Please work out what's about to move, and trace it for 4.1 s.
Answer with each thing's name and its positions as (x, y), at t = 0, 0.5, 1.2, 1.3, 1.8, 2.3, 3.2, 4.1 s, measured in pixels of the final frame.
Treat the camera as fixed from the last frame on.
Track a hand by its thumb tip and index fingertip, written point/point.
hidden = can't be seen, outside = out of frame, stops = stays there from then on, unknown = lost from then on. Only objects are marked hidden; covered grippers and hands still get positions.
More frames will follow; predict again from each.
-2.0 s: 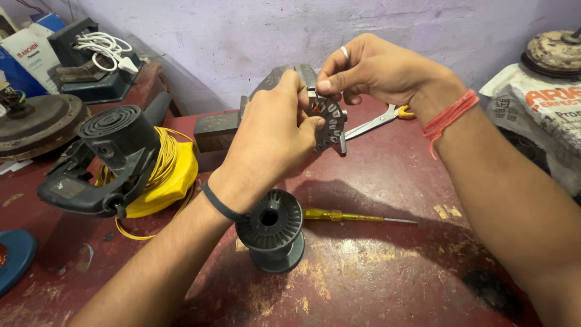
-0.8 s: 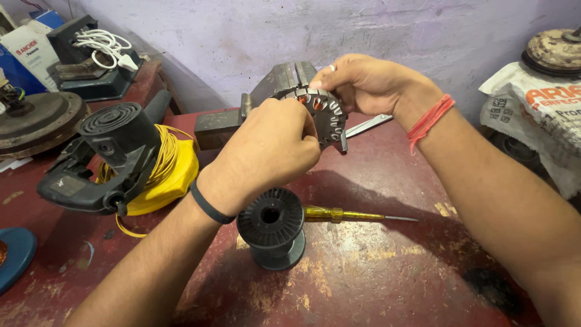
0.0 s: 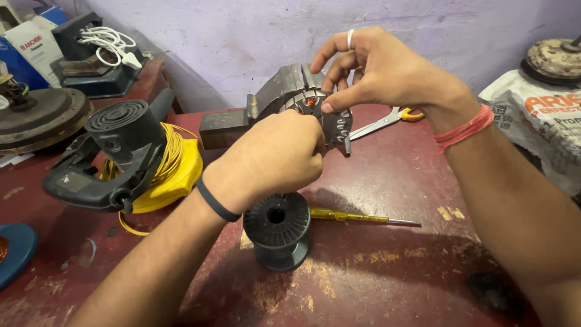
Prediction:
yellow-handled scissors: (390, 119) (390, 119) (390, 119) (390, 119) (399, 129) (418, 129) stops
left hand: (311, 152)/(314, 160) (283, 79)/(292, 63) (287, 139)/(275, 115) (294, 144)/(281, 114) (287, 144)/(273, 105) (279, 146)/(267, 104) stops
right hand: (329, 113)/(317, 76) (319, 113)/(312, 82) (351, 49)/(358, 60) (349, 67)/(359, 73) (371, 121)/(376, 128) (352, 94)/(349, 104) (336, 96)/(343, 95) (349, 162)/(347, 110)

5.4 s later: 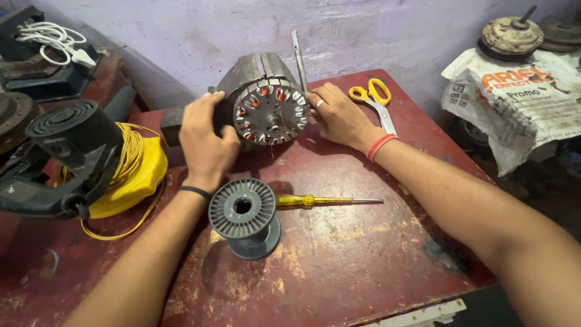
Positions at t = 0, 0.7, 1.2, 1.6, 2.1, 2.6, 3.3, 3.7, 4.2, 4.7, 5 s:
round slotted motor stator with copper coils: (271, 113) (271, 113) (271, 113) (271, 113) (271, 113) (271, 113) (271, 113) (280, 117) (288, 116) (294, 117) (293, 118)
grey metal bench vise: (240, 89) (249, 89) (256, 91) (252, 95) (251, 97) (248, 95) (247, 90) (265, 87) (279, 82) (290, 79) (287, 78)
left hand: (221, 124)/(220, 95) (222, 88)/(228, 85) (231, 96)/(233, 90) (222, 85)/(223, 92) (222, 89)/(217, 100) (215, 87)/(207, 103) (221, 66)/(222, 58) (282, 114)/(292, 89) (293, 114)/(291, 96) (301, 113)/(301, 97) (295, 114)/(298, 97)
right hand: (316, 116)/(304, 97) (323, 117)/(313, 94) (294, 32)/(296, 50) (286, 34)/(300, 63) (281, 47)/(300, 68) (287, 44)/(303, 63) (292, 31)/(304, 60) (298, 34)/(304, 58) (304, 28)/(310, 52) (326, 51)/(330, 69) (332, 119)/(334, 115)

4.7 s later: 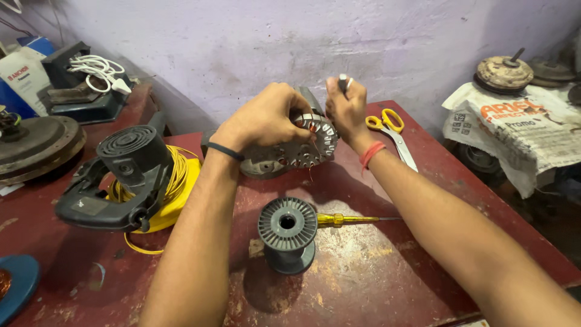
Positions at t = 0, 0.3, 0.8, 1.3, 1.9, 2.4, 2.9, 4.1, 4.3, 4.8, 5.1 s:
round slotted motor stator with copper coils: (306, 141) (304, 142) (288, 142) (290, 150) (301, 156) (307, 164) (313, 149) (302, 152) (301, 152) (305, 155) (302, 163)
grey metal bench vise: (298, 105) (298, 105) (277, 107) (269, 116) stops
grey plastic wire spool: (288, 233) (288, 233) (288, 233) (288, 233) (288, 233) (288, 233) (271, 232) (288, 244) (295, 249) stops
left hand: (308, 137)/(307, 122) (302, 138)/(305, 122) (280, 141)/(277, 128) (285, 147)/(282, 133) (296, 154)/(294, 142) (300, 165)/(296, 144) (303, 157)/(303, 147) (295, 148)/(288, 126) (295, 149)/(288, 127) (299, 152)/(293, 131) (294, 157)/(288, 136)
right hand: (331, 80)/(334, 96) (337, 143)/(339, 140) (322, 180)/(322, 175) (305, 165)/(310, 152) (308, 170)/(308, 157) (309, 163)/(314, 150) (321, 144)/(325, 138) (329, 149)/(323, 143) (325, 152)/(321, 147) (314, 162)/(312, 152) (309, 172)/(307, 156)

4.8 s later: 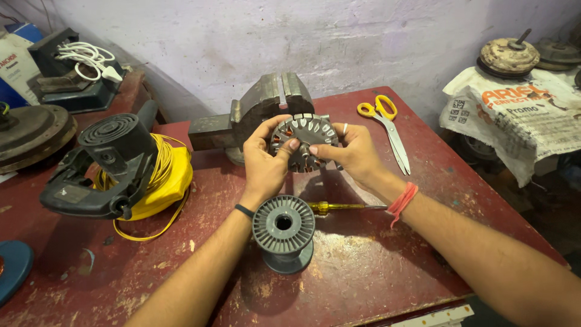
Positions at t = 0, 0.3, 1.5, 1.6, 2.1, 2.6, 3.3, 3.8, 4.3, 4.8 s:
round slotted motor stator with copper coils: (303, 144) (300, 151) (292, 143) (291, 143) (289, 139) (286, 136) (304, 152) (299, 140) (304, 131) (303, 127)
grey metal bench vise: (263, 104) (263, 104) (263, 104) (263, 104) (263, 104) (263, 104) (268, 110) (269, 107) (274, 104) (275, 102)
left hand: (298, 140)/(292, 119) (294, 145)/(287, 124) (285, 146)/(282, 130) (286, 142)/(285, 128) (283, 137)/(283, 123) (282, 133)/(284, 118) (305, 151)/(285, 153) (298, 136)/(287, 137) (303, 126)/(294, 125) (305, 121)/(294, 117)
right hand: (313, 151)/(312, 140) (309, 160)/(307, 144) (301, 151)/(305, 137) (301, 151)/(306, 137) (316, 154)/(315, 135) (314, 142)/(312, 132) (357, 171)/(342, 163) (353, 181)/(343, 160) (346, 92)/(342, 95) (335, 57)/(331, 71)

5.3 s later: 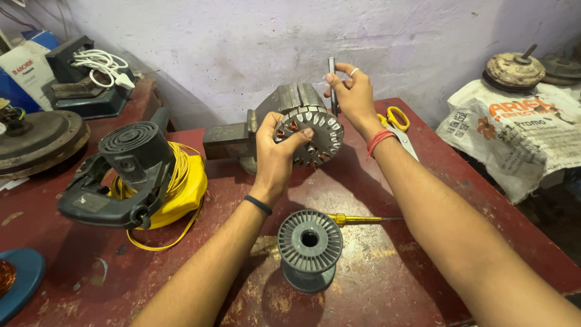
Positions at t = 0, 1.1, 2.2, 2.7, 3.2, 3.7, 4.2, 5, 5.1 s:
round slotted motor stator with copper coils: (309, 136) (308, 139) (307, 146) (307, 146) (307, 146) (307, 146) (309, 139) (308, 164) (306, 165)
grey metal bench vise: (279, 110) (277, 111) (273, 114) (273, 116) (276, 122) (273, 126) (278, 114) (278, 131) (276, 133)
left hand: (309, 130)/(297, 125) (307, 134)/(297, 127) (243, 86)/(244, 79) (264, 92)/(261, 109) (266, 98)/(258, 119) (264, 105)/(253, 121) (268, 94)/(264, 108) (266, 109)/(261, 126) (265, 109)/(260, 124)
right hand: (328, 77)/(331, 69) (323, 70)/(320, 89) (320, 68)/(322, 79) (314, 69)/(312, 36) (287, 65)/(299, 52) (281, 66)/(293, 51) (314, 88)/(310, 102) (323, 116)/(320, 134) (325, 118)/(321, 138)

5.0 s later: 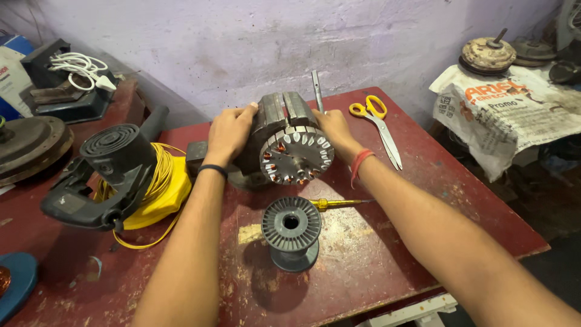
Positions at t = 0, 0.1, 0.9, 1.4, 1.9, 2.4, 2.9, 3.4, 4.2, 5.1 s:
round slotted motor stator with copper coils: (297, 156) (295, 158) (309, 162) stops
grey metal bench vise: (266, 126) (264, 127) (280, 127) stops
grey plastic wire spool: (291, 233) (291, 233) (291, 233) (291, 233) (291, 233) (302, 253) (263, 254) stops
left hand: (253, 105)/(249, 121) (252, 105)/(249, 120) (260, 110)/(258, 108) (285, 153)/(296, 133) (314, 174)/(319, 163) (306, 158)/(303, 147) (275, 155)/(295, 140) (284, 160)/(284, 139) (276, 189)/(282, 146) (264, 200)/(259, 177)
right hand: (310, 108)/(309, 126) (312, 110)/(309, 130) (356, 160)/(356, 171) (331, 180)/(336, 187) (335, 167)/(329, 166) (325, 269)/(301, 223) (300, 226)/(292, 222) (319, 197)/(327, 212) (301, 196)/(313, 213) (307, 202)/(316, 218)

